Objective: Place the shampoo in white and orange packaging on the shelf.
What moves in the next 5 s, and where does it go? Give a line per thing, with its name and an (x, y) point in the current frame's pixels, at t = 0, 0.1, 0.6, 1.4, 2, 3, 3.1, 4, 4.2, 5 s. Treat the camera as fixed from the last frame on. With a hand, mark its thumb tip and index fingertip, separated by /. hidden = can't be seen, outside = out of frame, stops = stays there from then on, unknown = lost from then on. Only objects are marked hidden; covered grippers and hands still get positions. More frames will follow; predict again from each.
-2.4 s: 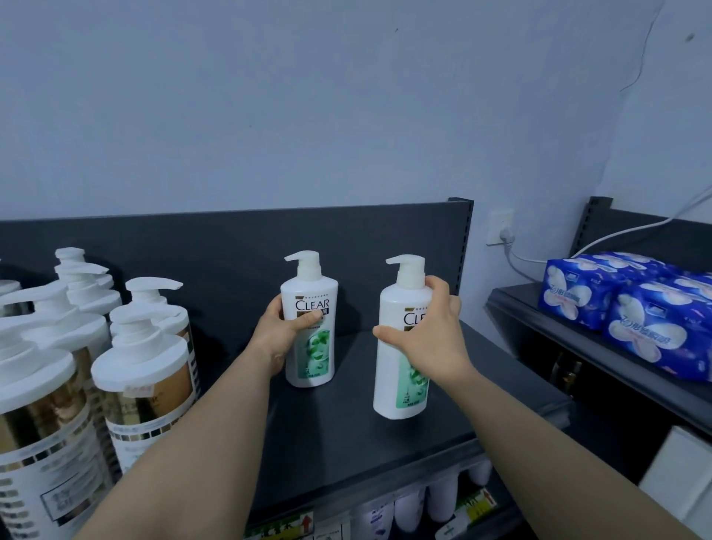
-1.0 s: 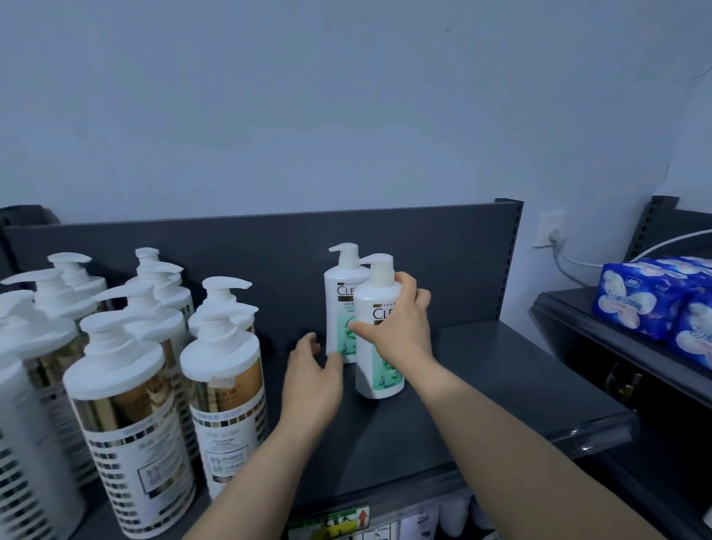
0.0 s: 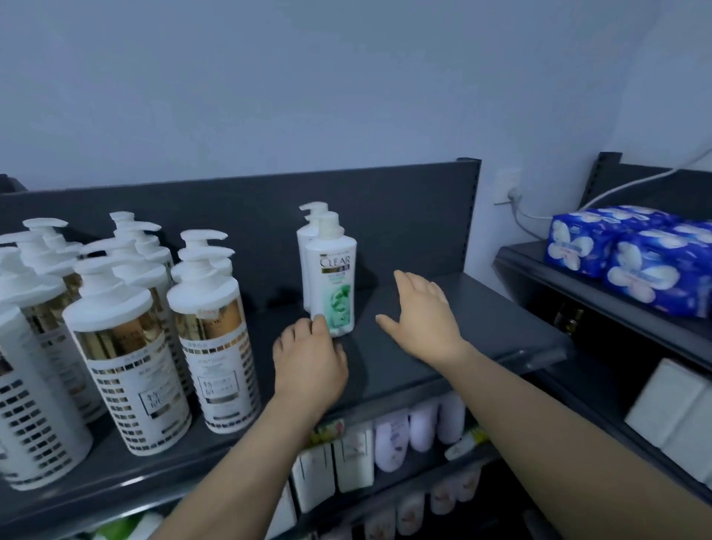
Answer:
white Clear pump shampoo bottle: hidden hidden outside outside outside outside outside (533, 488) (485, 394) (354, 304)
white Clear pump shampoo bottle: hidden hidden outside outside outside outside outside (599, 461) (573, 382) (447, 301)
left hand: (338, 340)/(321, 315) (363, 357)/(343, 328) outside/(486, 491) outside outside outside outside (508, 475)/(464, 407) (460, 388)/(419, 331) (366, 321)/(342, 290)
right hand: (377, 310)/(398, 267) (402, 334)/(421, 291) outside/(581, 513) outside outside outside outside (549, 424)/(577, 382) (520, 348)/(551, 316) (417, 279)/(447, 267)

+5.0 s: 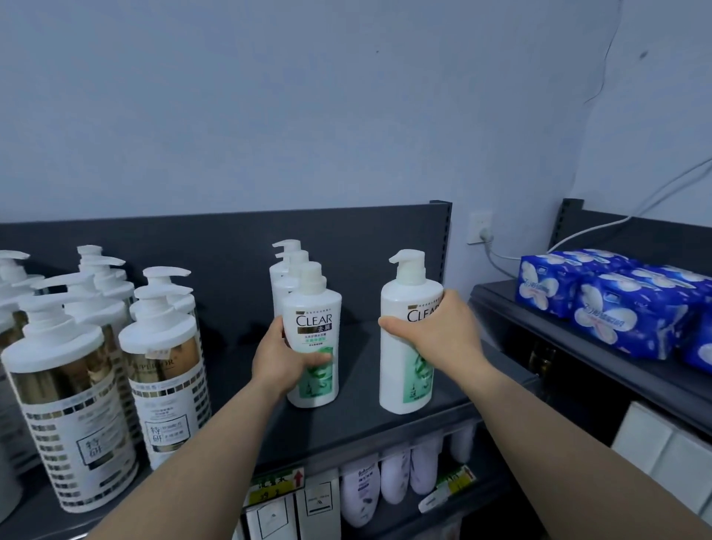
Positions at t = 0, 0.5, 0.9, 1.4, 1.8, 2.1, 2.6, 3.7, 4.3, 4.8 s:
white Clear pump shampoo bottle: (313, 346) (307, 338) (291, 333) stops
white Clear pump shampoo bottle: (408, 344) (393, 353) (358, 353) (325, 362) (322, 353) stops
left hand: (332, 362)/(308, 329) (331, 356)/(296, 329) (294, 356)/(271, 322) (278, 393)/(254, 343) (294, 408)/(277, 357) (350, 435)/(331, 382) outside/(460, 537) outside outside outside
right hand: (380, 321)/(412, 309) (363, 328)/(405, 311) (325, 331)/(377, 311) (289, 339)/(346, 327) (316, 363)/(374, 327) (398, 418)/(427, 374) outside outside outside outside

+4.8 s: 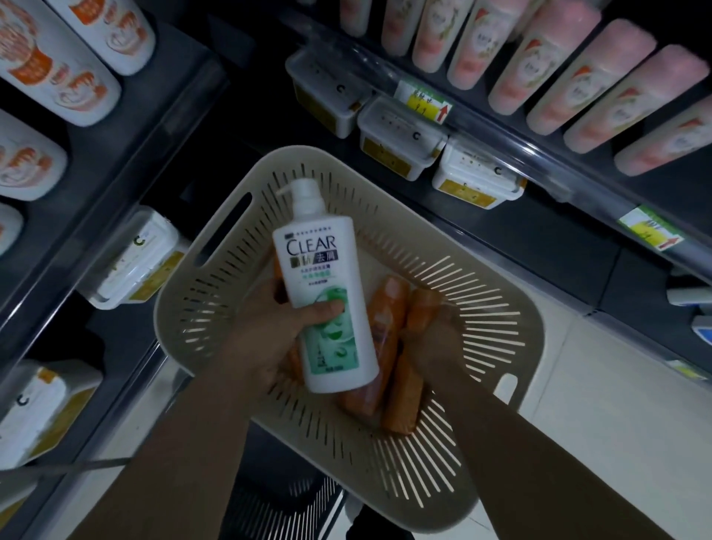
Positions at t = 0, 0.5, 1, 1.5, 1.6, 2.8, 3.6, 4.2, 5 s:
white Clear pump shampoo bottle: (326, 303) (278, 292) hidden hidden hidden hidden hidden hidden hidden
orange shampoo bottle: (412, 362) (413, 345) hidden hidden hidden hidden hidden hidden hidden
left hand: (345, 316)/(328, 283) (305, 309)/(278, 254) unknown
right hand: (408, 332)/(426, 317) (399, 318)/(418, 296) unknown

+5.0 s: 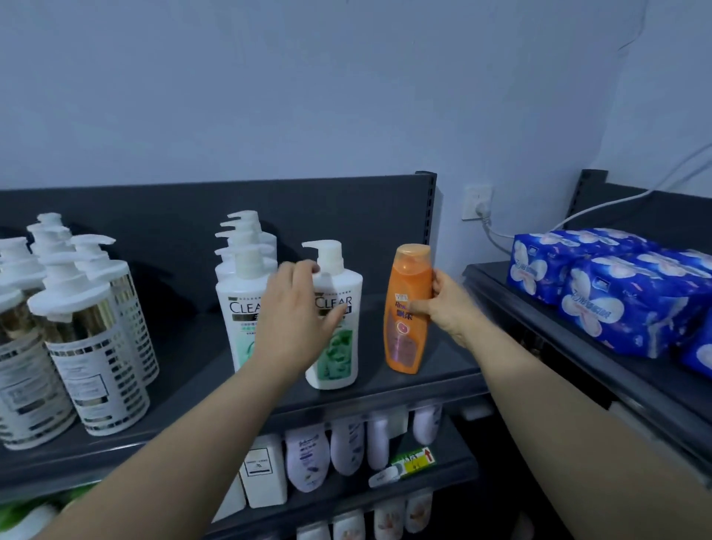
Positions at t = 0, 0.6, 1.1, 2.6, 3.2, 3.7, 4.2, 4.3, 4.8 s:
orange shampoo bottle: (407, 308) (385, 287) (368, 268) (366, 260) stops
left hand: (344, 301)/(317, 269) (362, 303)/(313, 236) (358, 305)/(311, 237) (357, 337)/(329, 284) outside outside outside outside outside
right hand: (401, 309)/(411, 279) (382, 306)/(389, 279) (366, 283)/(370, 259) (402, 312)/(404, 280) outside outside outside outside outside

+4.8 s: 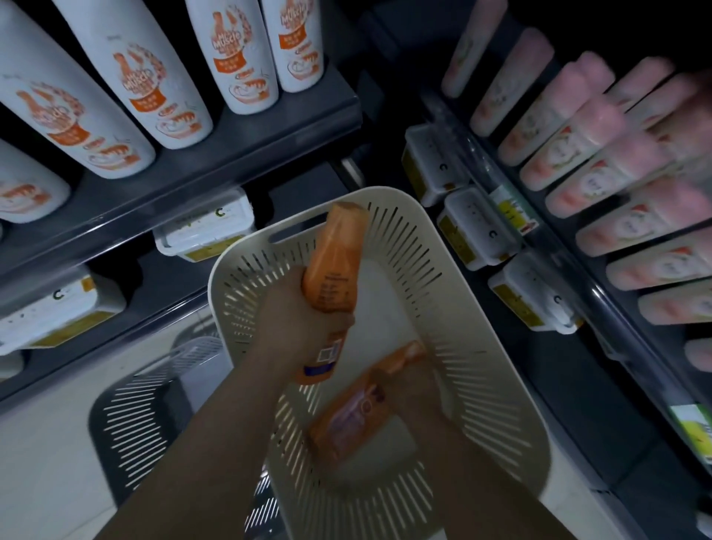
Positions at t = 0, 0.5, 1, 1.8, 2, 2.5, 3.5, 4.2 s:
orange shampoo bottle: (363, 405) (373, 386) hidden hidden hidden hidden hidden hidden
orange shampoo bottle: (330, 292) (288, 263) hidden hidden hidden hidden hidden hidden
left hand: (354, 320)/(326, 282) (336, 296)/(300, 245) unknown
right hand: (369, 368)/(401, 367) (344, 360)/(389, 338) unknown

